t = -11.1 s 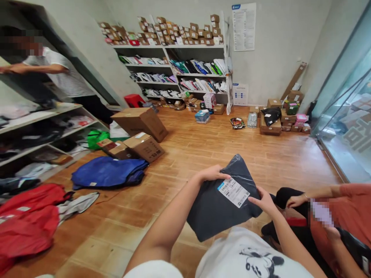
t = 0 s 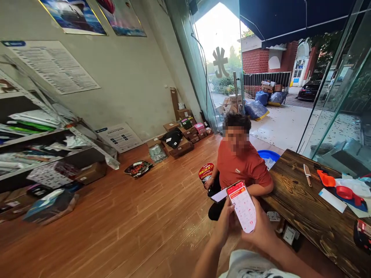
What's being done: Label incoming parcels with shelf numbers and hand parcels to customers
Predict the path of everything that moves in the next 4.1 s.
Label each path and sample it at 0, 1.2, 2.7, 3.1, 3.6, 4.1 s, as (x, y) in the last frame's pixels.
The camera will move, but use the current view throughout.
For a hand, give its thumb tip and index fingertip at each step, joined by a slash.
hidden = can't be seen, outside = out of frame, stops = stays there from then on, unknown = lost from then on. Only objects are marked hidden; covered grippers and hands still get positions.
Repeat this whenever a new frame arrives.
smartphone with red and white screen: (243, 206) (243, 216) (246, 213) (244, 212) (237, 207) (187, 209)
left hand: (235, 206)/(238, 194) (241, 231)/(239, 203) (241, 231)/(242, 201) (240, 227)/(241, 201) (234, 218)/(231, 197) (182, 218)/(184, 204)
right hand: (244, 232)/(248, 196) (247, 236)/(242, 213) (254, 209)/(248, 202) (256, 218)/(254, 199) (250, 209)/(246, 196) (192, 198)/(187, 205)

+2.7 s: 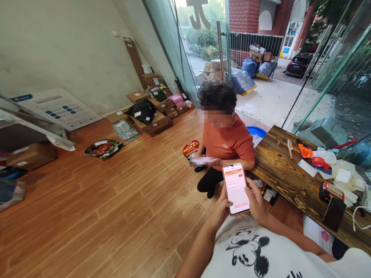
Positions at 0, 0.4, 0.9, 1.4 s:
smartphone with red and white screen: (237, 189) (235, 188) (227, 184) (171, 190)
left hand: (232, 205)/(232, 178) (231, 203)/(231, 178) (224, 195)/(220, 175) (165, 200)/(166, 185)
right hand: (246, 186)/(239, 179) (248, 194)/(245, 176) (241, 185)/(236, 173) (174, 180)/(169, 187)

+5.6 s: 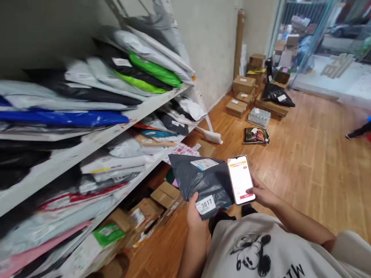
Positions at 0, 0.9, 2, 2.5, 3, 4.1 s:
dark gray mailer bag: (203, 182) (219, 176) (196, 183) (196, 184) (195, 180) (198, 178)
smartphone with red and white screen: (241, 180) (263, 189) (242, 206) (242, 209) (243, 209) (244, 201)
left hand: (199, 193)/(201, 188) (215, 186)/(211, 183) (199, 192)/(197, 186) (200, 194)/(198, 185) (200, 193)/(194, 186) (199, 185)/(196, 180)
right hand: (245, 194)/(241, 168) (265, 214)/(261, 176) (242, 239)/(242, 187) (243, 245)/(241, 191) (245, 247)/(242, 190) (245, 236)/(243, 185)

